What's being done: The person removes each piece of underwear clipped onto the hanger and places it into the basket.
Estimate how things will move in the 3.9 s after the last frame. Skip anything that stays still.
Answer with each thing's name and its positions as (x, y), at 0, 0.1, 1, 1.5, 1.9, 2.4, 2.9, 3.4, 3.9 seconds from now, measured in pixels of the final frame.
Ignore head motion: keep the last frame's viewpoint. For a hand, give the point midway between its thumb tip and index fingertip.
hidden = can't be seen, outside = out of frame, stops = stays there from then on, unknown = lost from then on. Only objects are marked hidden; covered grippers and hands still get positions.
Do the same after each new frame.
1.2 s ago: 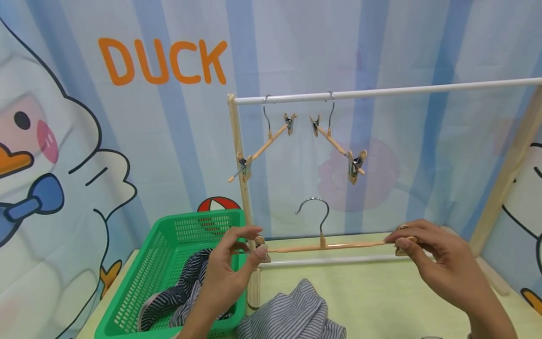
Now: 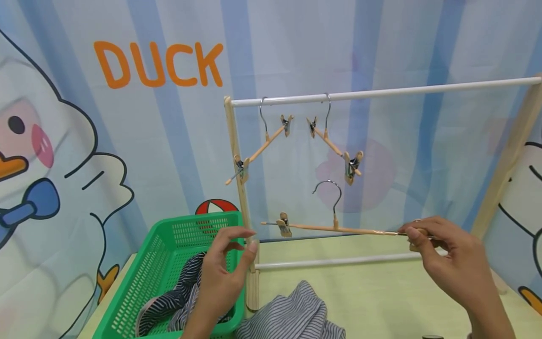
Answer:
wooden clip hanger: (335, 228) (336, 227) (358, 204) (364, 198) (375, 189) (375, 184) (378, 171) (381, 157) (379, 147)
left hand: (257, 233) (257, 234) (270, 240) (280, 247) (290, 254) (292, 259) (293, 263) (294, 264) (303, 277)
right hand: (392, 227) (392, 226) (404, 213) (411, 209) (423, 203) (431, 192) (434, 181) (436, 169) (432, 156)

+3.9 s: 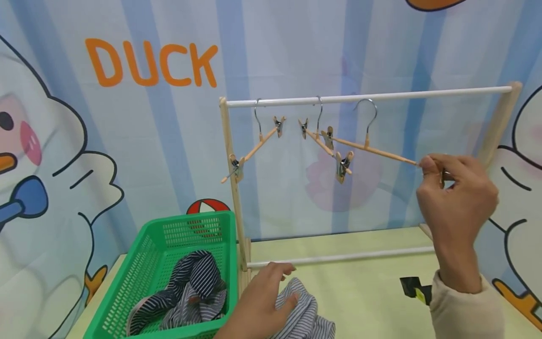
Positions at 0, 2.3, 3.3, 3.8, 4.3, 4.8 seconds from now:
wooden clip hanger: (367, 148) (368, 137) stops
left hand: (295, 273) (304, 316) unknown
right hand: (415, 157) (403, 140) (390, 151) (390, 155) (397, 161) (395, 170)

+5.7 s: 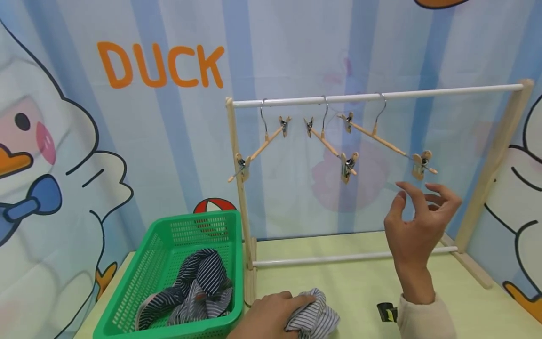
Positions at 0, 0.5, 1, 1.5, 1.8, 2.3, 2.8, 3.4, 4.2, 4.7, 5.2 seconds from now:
grey and white striped underwear: (312, 316) (312, 315) (307, 310) (303, 305) (300, 303) (288, 290) (283, 286) (271, 283) (249, 276) (232, 279) (214, 279)
left hand: (306, 308) (306, 304) (302, 295) (298, 288) (295, 285) (286, 271) (281, 267) (272, 262) (253, 254) (241, 250) (225, 247)
right hand: (391, 187) (387, 195) (382, 202) (379, 205) (377, 207) (376, 209) (375, 210) (376, 212) (372, 214) stops

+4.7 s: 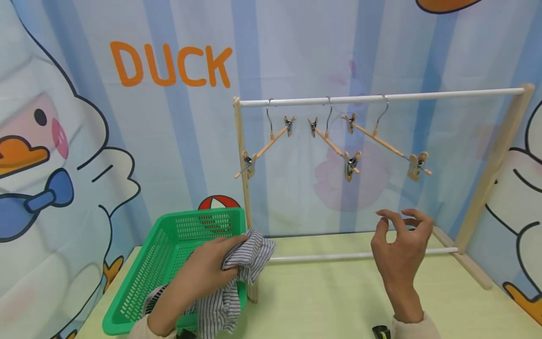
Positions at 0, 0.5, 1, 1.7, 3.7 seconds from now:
grey and white striped underwear: (235, 273) (219, 273) (211, 273) (206, 268) hidden
left hand: (245, 245) (230, 242) (223, 239) (212, 237) unknown

